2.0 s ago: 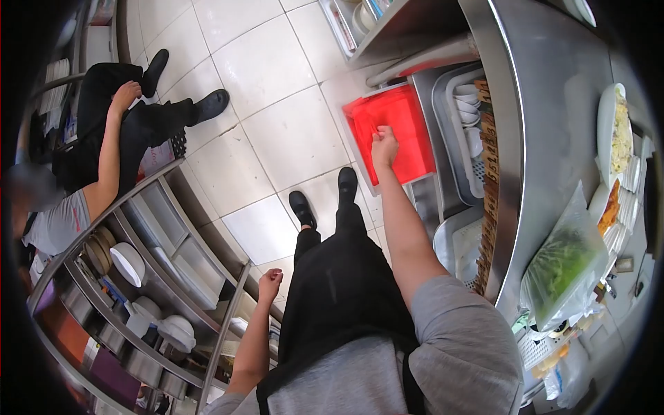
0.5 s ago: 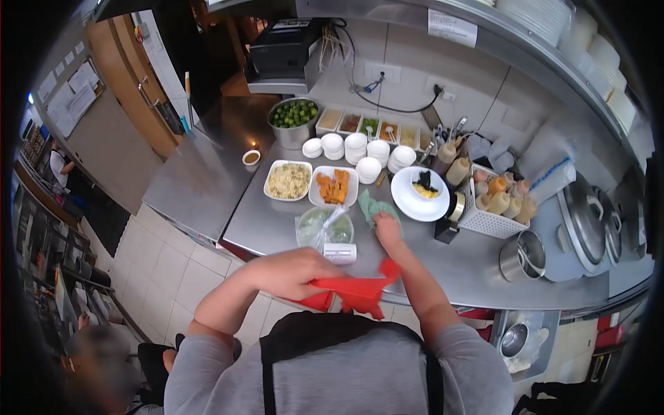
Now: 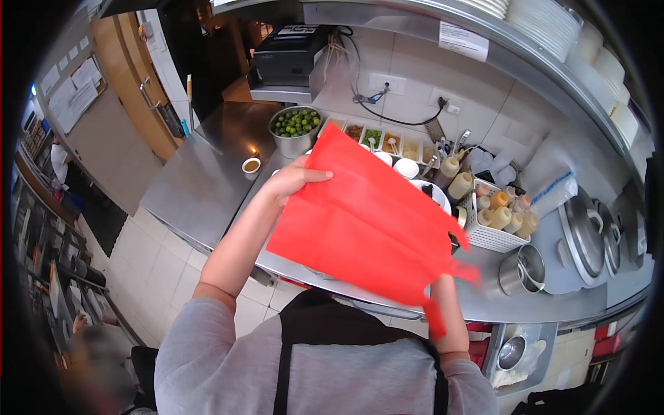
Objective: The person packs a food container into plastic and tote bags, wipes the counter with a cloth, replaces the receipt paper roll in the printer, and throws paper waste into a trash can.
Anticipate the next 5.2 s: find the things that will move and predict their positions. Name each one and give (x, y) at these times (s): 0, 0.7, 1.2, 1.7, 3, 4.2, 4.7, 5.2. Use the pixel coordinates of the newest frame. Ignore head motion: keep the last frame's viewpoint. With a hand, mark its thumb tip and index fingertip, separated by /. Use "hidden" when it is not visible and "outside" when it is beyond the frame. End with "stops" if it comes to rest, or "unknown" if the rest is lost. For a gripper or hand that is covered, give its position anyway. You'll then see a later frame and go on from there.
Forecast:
red tote bag: (365, 220) (368, 222) (417, 261) (379, 220) (256, 195) (372, 257) (357, 262) (340, 261)
food container in clear plastic bag: (324, 252) (324, 252) (324, 252) (324, 252) (324, 252) (331, 188) (341, 245) (326, 253)
left hand: (331, 173)/(335, 160) (317, 169)/(327, 157) (357, 263)/(366, 238) (292, 239)/(296, 202) (200, 147)/(211, 140) (319, 185)/(330, 176) (308, 248)/(315, 223) (284, 271)/(293, 241)
right hand: (414, 236)/(410, 225) (422, 260)/(426, 244) (370, 257)/(376, 248) (437, 247)/(440, 244) (283, 218)/(287, 218) (402, 152)/(397, 153) (347, 232)/(350, 227) (357, 259)/(359, 247)

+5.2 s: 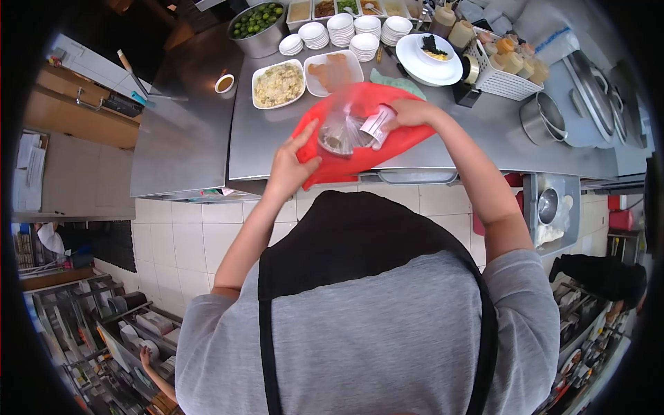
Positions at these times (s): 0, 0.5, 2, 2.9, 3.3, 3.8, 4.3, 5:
red tote bag: (363, 135) (364, 144) (170, 97) (167, 81) stops
green cloth: (394, 82) (394, 82) (382, 90) (251, 147) (384, 119) (541, 166) (495, 163) (484, 124)
left hand: (317, 160)/(314, 120) (318, 171)/(324, 129) (137, 51)/(137, 43) (206, 82)/(210, 77) (315, 92)/(320, 93) (467, 133)/(470, 138) (468, 146)/(472, 149) (381, 81)/(389, 80)
right hand: (387, 123)/(383, 110) (389, 132)/(396, 113) (392, 102)/(385, 96) (246, 173)/(235, 163) (368, 133)/(369, 116) (530, 156)/(539, 157) (473, 160)/(473, 155) (473, 127)/(484, 121)

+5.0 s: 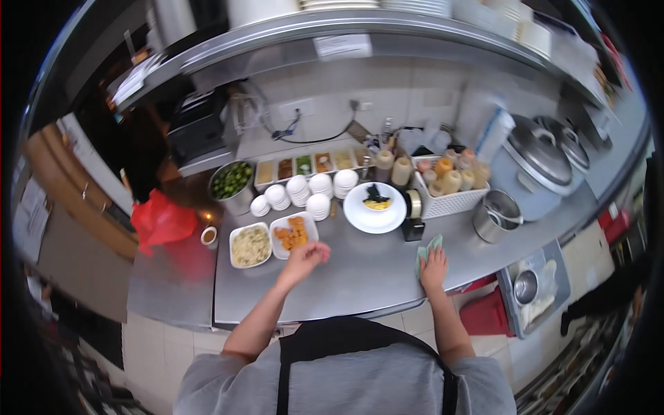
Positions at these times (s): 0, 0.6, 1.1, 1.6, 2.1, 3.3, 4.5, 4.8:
green cloth: (428, 255) (411, 259) (408, 259) (409, 260) (409, 260) (337, 253) stops
printed order ticket: (343, 47) (343, 47) (302, 83) (221, 91) (224, 74) stops
left hand: (320, 253)/(327, 251) (328, 72)/(331, 56) (276, 83)/(283, 58) (203, 105)/(206, 84) (195, 117)/(195, 105) (255, 391)/(254, 389) outside outside
right hand: (423, 258)/(433, 248) (404, 264)/(412, 254) (403, 265)/(409, 255) (403, 264)/(410, 253) (403, 264)/(410, 252) (253, 323)/(248, 322) (222, 329)/(219, 334) (223, 326)/(225, 334)

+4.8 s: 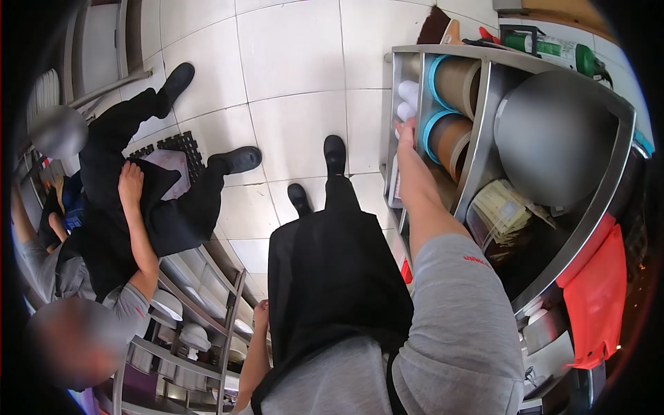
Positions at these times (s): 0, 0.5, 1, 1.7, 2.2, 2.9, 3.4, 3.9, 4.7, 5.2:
full receipt paper roll: (404, 128) (300, 249) outside (451, 386) (457, 383) stops
thin used-up paper roll: hidden hidden hidden hidden hidden hidden hidden hidden outside (439, 380)
left hand: (270, 303)/(271, 299) (271, 279)/(264, 250) outside (442, 390)/(460, 386) outside outside (550, 403)/(557, 396) outside outside (452, 378)/(455, 374)
right hand: (416, 139)/(395, 124) (298, 272)/(306, 227) outside outside outside outside outside (471, 414)/(473, 411) (443, 383)/(448, 378) (452, 389)/(467, 384)

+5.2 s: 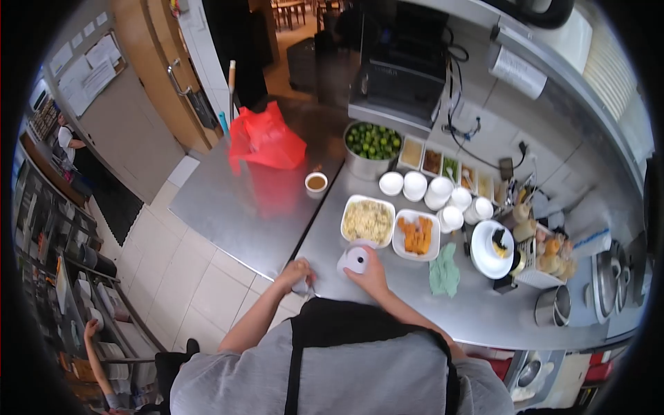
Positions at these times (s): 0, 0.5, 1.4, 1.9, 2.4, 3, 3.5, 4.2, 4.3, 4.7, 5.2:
full receipt paper roll: (356, 260) (370, 244) (414, 36) (414, 48) hidden hidden hidden hidden hidden hidden hidden
black printer lid: (407, 23) (407, 23) hidden hidden (422, 24) (415, 40) stops
long strip of receipt paper: hidden hidden hidden hidden (414, 45) (404, 103) (407, 93) (328, 177) (304, 179) (273, 222) (290, 214)
left hand: (314, 271)/(309, 268) (359, 262)/(354, 230) (408, 26)/(400, 29) (404, 32)/(398, 29) (391, 65)/(391, 57) (370, 135)/(381, 124) (372, 130)/(372, 119) (338, 165)/(344, 167) (299, 159)/(311, 181) (270, 206)/(272, 218) (287, 197)/(290, 209)
right hand: (347, 270)/(363, 248) (381, 238)/(381, 228) (437, 42)/(436, 31) (427, 31)/(437, 25) (444, 21)/(452, 13) (427, 45)/(432, 54) (432, 120)/(424, 107) (360, 205)/(355, 193) (358, 146)/(358, 125) (358, 45)/(371, 47) (368, 50)/(375, 47)

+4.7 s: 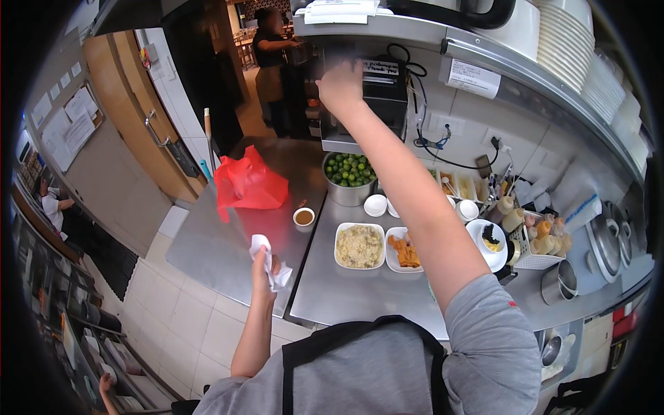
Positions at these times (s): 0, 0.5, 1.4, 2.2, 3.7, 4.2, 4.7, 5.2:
green cloth: (442, 266) (442, 266) (442, 266) (442, 266) (364, 298) (382, 306) (541, 317) (522, 297)
thin used-up paper roll: hidden hidden hidden hidden (276, 291) (327, 303) (454, 345) (459, 358)
long strip of receipt paper: (270, 261) (284, 251) (320, 215) (353, 129) (269, 263) (325, 273) (459, 318) (463, 330)
short slip of receipt paper: hidden hidden (383, 71) (381, 102) hidden hidden hidden hidden
left hand: (264, 247)/(268, 258) (278, 237)/(283, 247) (319, 207)/(315, 217) (351, 133)/(352, 96) (274, 264)/(273, 264) (333, 275)/(330, 275) (465, 321)/(460, 318) (468, 333)/(463, 333)
right hand: (321, 82)/(334, 81) (331, 85)/(337, 81) (327, 79)/(343, 60) (402, 112)/(402, 108) (348, 303)/(354, 282) (362, 310)/(360, 296) (544, 312)/(550, 311) (515, 286)/(512, 283)

